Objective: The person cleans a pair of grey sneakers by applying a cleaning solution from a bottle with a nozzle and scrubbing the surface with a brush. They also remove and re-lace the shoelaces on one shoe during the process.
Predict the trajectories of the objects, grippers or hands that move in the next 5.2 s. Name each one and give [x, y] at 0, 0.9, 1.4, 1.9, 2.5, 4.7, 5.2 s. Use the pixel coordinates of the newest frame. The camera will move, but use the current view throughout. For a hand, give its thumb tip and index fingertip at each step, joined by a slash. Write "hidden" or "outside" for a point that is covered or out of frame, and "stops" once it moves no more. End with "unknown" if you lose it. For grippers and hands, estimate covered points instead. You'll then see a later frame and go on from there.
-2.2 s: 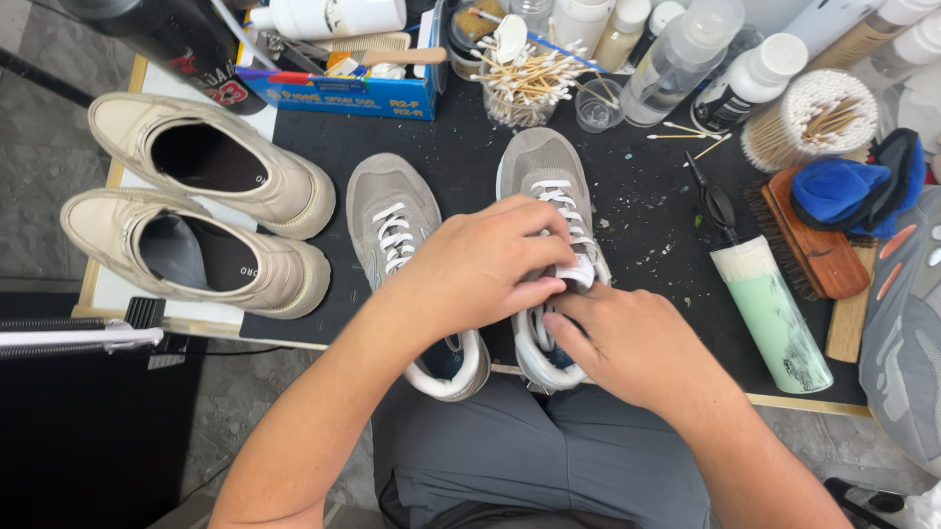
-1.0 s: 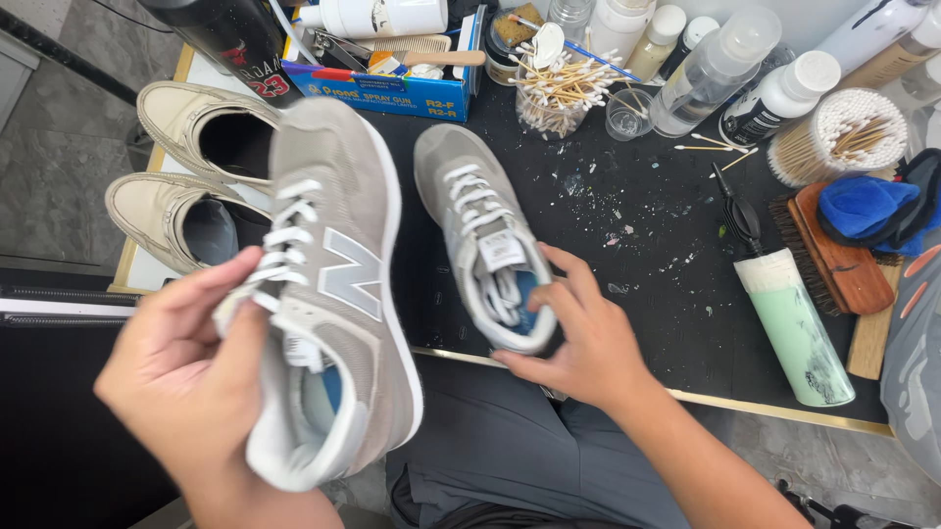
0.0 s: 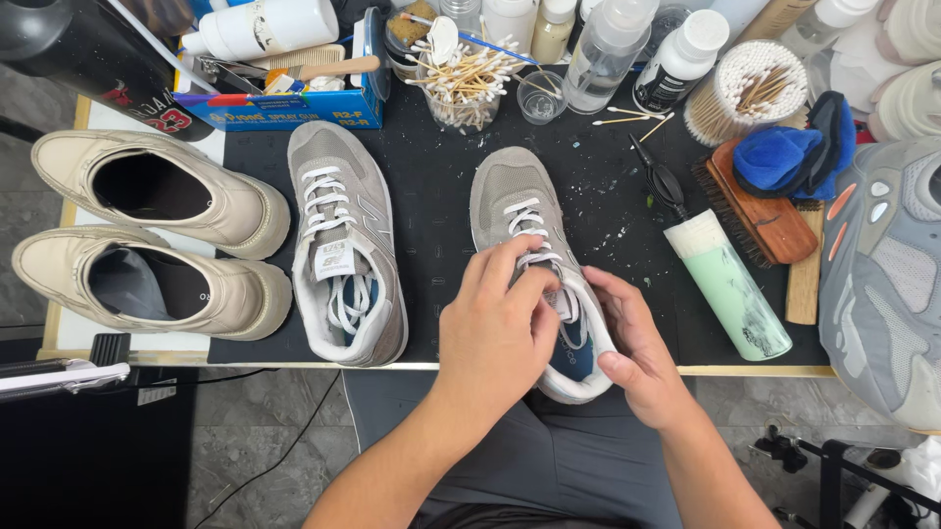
grey New Balance sneaker: [532, 253] [540, 275] [539, 273] [524, 241] [543, 277] [567, 223] [567, 223]
green hand pump with black nozzle: [718, 272] [718, 272] [718, 272] [718, 272] [718, 272] hidden [727, 243]
clear inflatable plastic bag: [129, 284] [129, 284] [129, 284] [129, 284] [129, 284] [132, 277] [103, 283]
left hand: [546, 309]/[547, 292] [509, 311]/[527, 302] [495, 264]/[423, 182] [585, 337]/[581, 326] [474, 211]/[479, 214] [126, 273]/[123, 277] [61, 278]/[48, 273]
right hand: [606, 360]/[589, 274] [634, 364]/[600, 315] [630, 362]/[595, 316] [634, 363]/[600, 318] [636, 355]/[597, 316] [678, 215]/[704, 184] [677, 245]/[702, 206]

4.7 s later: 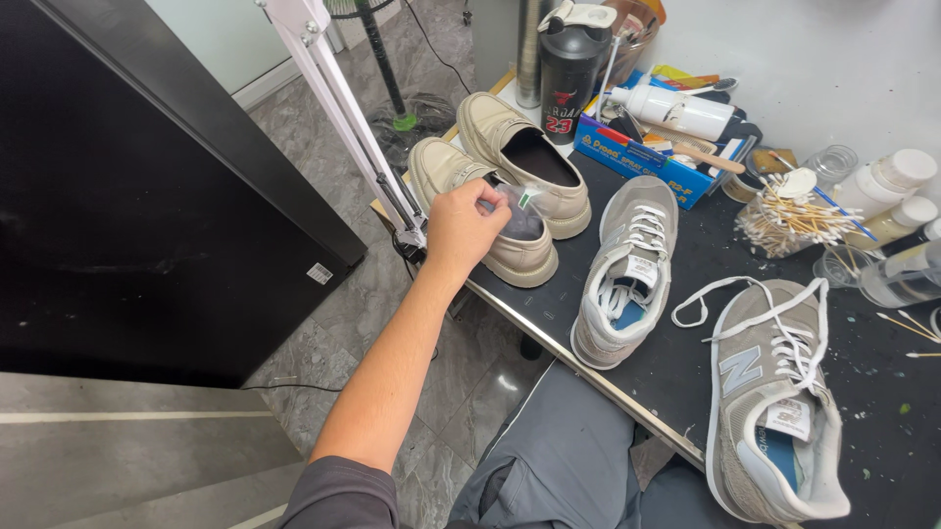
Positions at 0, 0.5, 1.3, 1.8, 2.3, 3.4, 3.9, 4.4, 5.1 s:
green hand pump with black nozzle: hidden [916, 521] outside outside outside outside outside outside outside
clear inflatable plastic bag: [515, 209] [509, 202] outside outside outside outside outside outside outside
left hand: [507, 204]/[498, 204] [486, 183]/[481, 176] outside/[822, 527] outside outside outside outside outside outside
right hand: [877, 459]/[919, 450] [866, 483]/[912, 468] outside outside outside outside outside outside outside

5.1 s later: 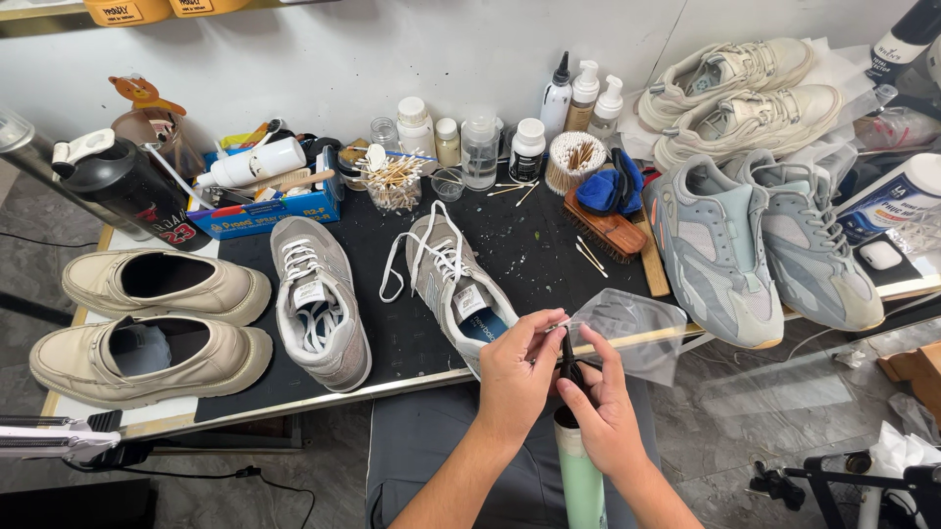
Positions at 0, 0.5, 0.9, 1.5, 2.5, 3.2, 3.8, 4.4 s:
green hand pump with black nozzle: [578, 463] [567, 454] [564, 451] stops
clear inflatable plastic bag: [629, 332] [623, 303] [619, 305] [625, 312] [623, 312] [628, 323] [629, 328] [629, 333]
left hand: [559, 334]/[559, 315] [560, 329]/[561, 311] [562, 331]/[564, 314] [565, 322]/[566, 315] [569, 335]/[570, 327] [568, 333]/[568, 325] [567, 342]/[571, 329] [577, 334]/[571, 333]
right hand: [566, 387]/[586, 330] [569, 352]/[573, 328] [577, 341]/[575, 337] [577, 347]/[597, 319] [586, 339]/[587, 331] [594, 342]/[596, 341] [587, 354]/[590, 352] [598, 333]/[588, 322]

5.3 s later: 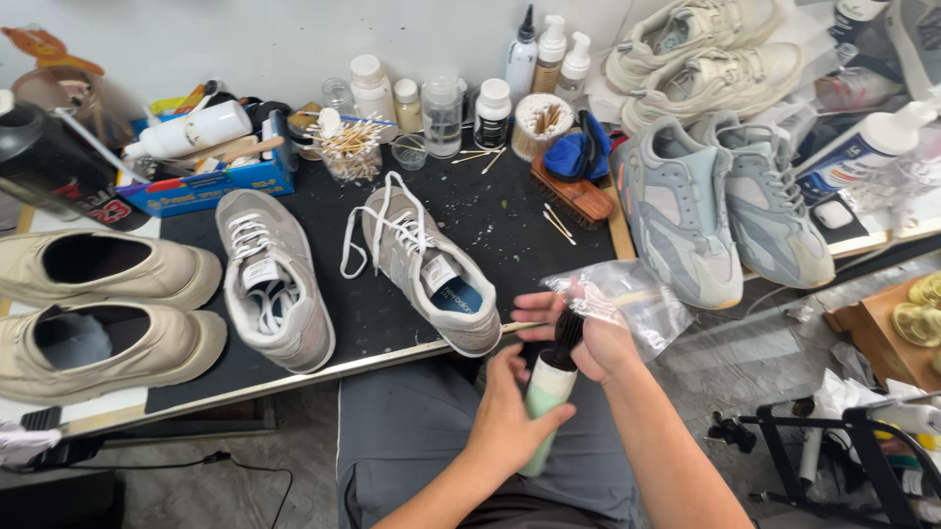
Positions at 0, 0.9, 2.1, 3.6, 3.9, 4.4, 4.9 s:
green hand pump with black nozzle: [548, 394] [477, 392] [476, 383] [500, 380] [495, 367] [494, 369] [498, 390]
clear inflatable plastic bag: [625, 301] [683, 239] [674, 255] [607, 277] [610, 254] [615, 265] [595, 262]
left hand: [570, 406]/[523, 350] [498, 422]/[477, 392] [496, 418]/[475, 386] [521, 413]/[489, 390] [508, 403]/[481, 389] [513, 390]/[483, 369] [501, 411]/[502, 351]
right hand: [580, 276]/[565, 304] [596, 249]/[601, 286] [597, 262]/[595, 297] [556, 291]/[556, 323] [563, 274]/[562, 311] [554, 287]/[552, 321] [565, 305]/[550, 274]

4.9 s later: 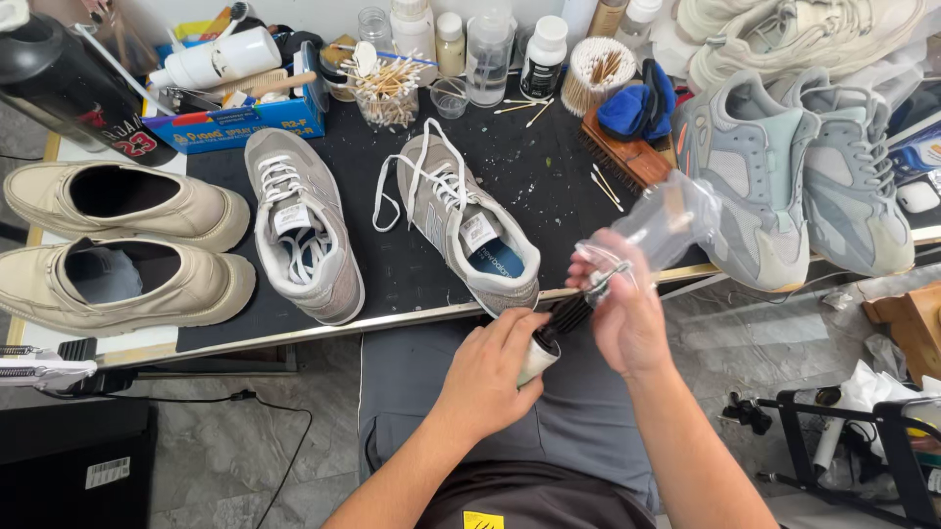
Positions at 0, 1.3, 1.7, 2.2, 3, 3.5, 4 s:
green hand pump with black nozzle: [535, 357] [504, 357] [522, 341] [516, 360] [509, 378] [385, 301] [400, 299]
clear inflatable plastic bag: [657, 231] [813, 203] [671, 228] [631, 226] [673, 230] [571, 243] [548, 251]
left hand: [536, 378]/[543, 318] [523, 379]/[511, 337] [543, 366]/[527, 318] [532, 371]/[519, 331] [543, 388]/[535, 362] [412, 270]/[380, 228] [428, 215]/[419, 182]
right hand: [618, 275]/[603, 239] [729, 213]/[713, 253] [598, 275]/[595, 308] [623, 275]/[610, 237] [726, 230]/[678, 207] [595, 236]/[593, 205] [558, 252]/[541, 216]

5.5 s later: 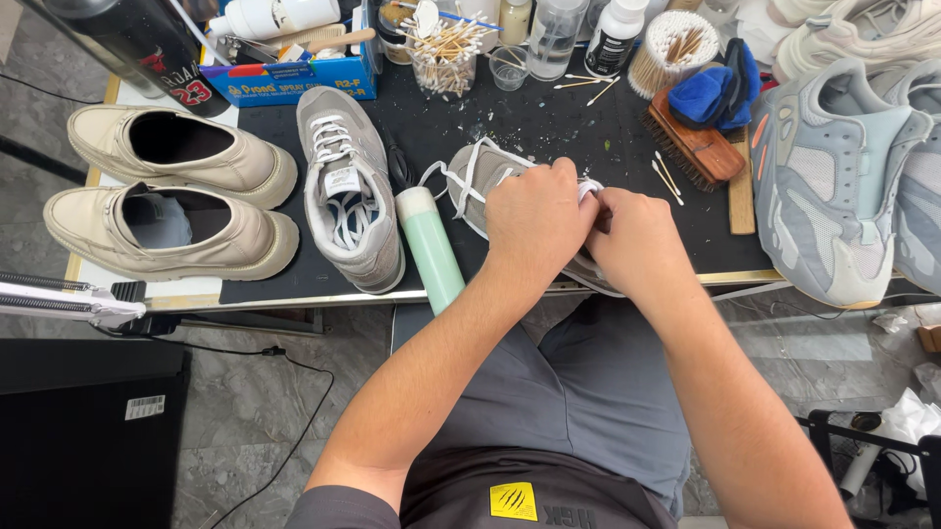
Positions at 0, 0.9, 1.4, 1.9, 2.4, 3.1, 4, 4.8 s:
grey New Balance sneaker: [507, 206] [534, 222] [542, 221] [538, 222] [546, 227] [554, 225] [567, 221] [554, 206]
left hand: [587, 194]/[560, 189] [523, 261]/[485, 128] [501, 249]/[473, 114] [496, 228]/[508, 163] [555, 177]/[552, 172] [560, 183]/[553, 160] [598, 213]/[601, 191] [601, 240]/[595, 228]
right hand: [586, 226]/[593, 217] [560, 206]/[576, 173] [556, 191]/[546, 162] [567, 218]/[560, 180] [575, 205]/[561, 178] [567, 192]/[558, 163] [694, 180]/[700, 157] [629, 244]/[621, 238]

